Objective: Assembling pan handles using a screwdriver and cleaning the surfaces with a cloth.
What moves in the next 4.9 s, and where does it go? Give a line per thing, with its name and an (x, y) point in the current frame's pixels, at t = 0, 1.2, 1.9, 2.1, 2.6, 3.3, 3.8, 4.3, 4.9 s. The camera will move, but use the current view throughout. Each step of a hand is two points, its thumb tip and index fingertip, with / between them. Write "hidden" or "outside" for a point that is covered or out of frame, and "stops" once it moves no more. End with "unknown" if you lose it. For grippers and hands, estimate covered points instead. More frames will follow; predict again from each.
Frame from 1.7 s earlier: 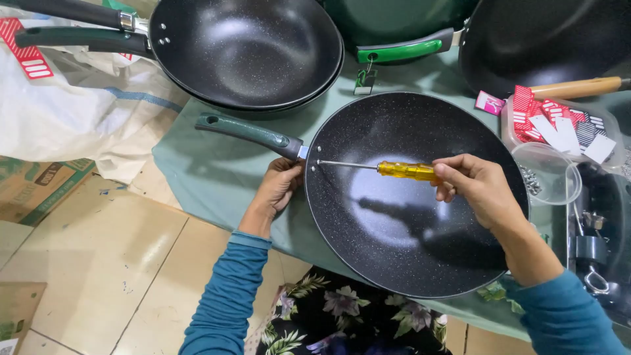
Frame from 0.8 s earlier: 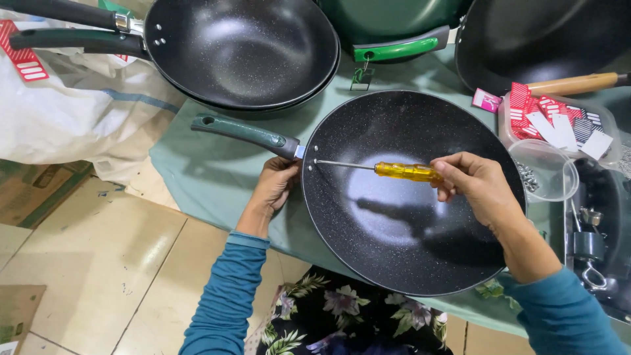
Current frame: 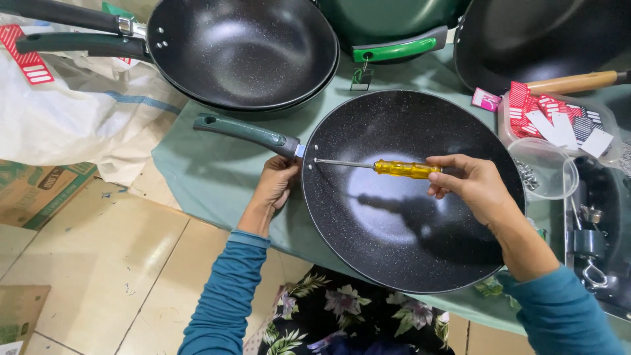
right hand: (430, 177)/(429, 163) (430, 176)/(428, 158) (434, 169)/(433, 157) (435, 165)/(432, 159) (434, 174)/(433, 163) (433, 177)/(430, 164) (434, 165)/(428, 161) stops

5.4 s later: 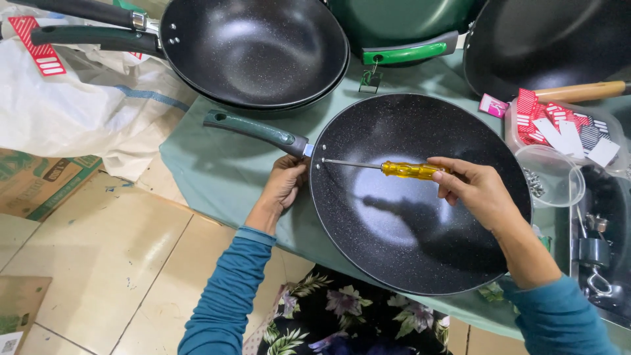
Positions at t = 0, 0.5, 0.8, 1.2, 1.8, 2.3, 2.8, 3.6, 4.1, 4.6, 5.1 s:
right hand: (436, 176)/(433, 164) (434, 174)/(433, 161) (437, 175)/(428, 170) (438, 171)/(428, 165) (444, 174)/(431, 164) (440, 176)/(430, 165) (440, 177)/(432, 164) (442, 190)/(435, 162) (442, 183)/(438, 170) (443, 185)/(442, 166) (437, 190)/(436, 172)

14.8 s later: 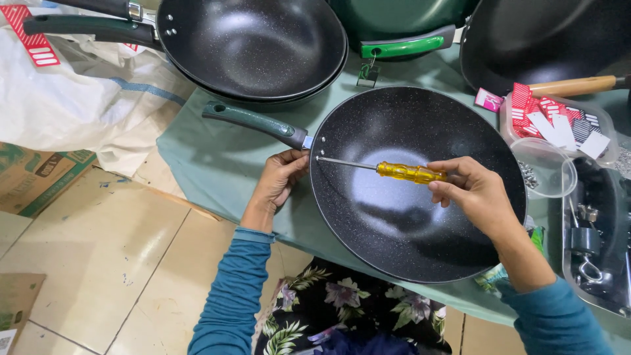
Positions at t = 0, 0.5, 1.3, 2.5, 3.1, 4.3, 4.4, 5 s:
yellow-handled screwdriver: (389, 170) (389, 172) (391, 169) (394, 151) stops
left hand: (311, 157)/(310, 154) (311, 157)/(309, 154) (313, 152)/(309, 152) (319, 140)/(315, 135) stops
right hand: (432, 187)/(432, 168) (431, 181)/(429, 171) (428, 179)/(425, 166) (432, 161)/(429, 148) (433, 161)/(430, 149) (442, 162)/(438, 140) (441, 163)/(436, 144) (439, 164)/(435, 139)

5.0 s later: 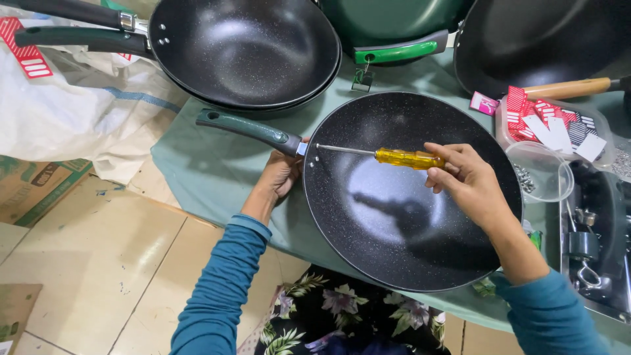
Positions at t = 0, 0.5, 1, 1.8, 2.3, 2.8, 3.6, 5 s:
left hand: (313, 151)/(309, 140) (313, 153)/(310, 140) (313, 152)/(309, 139) (312, 153)/(310, 141) (311, 162)/(309, 155) stops

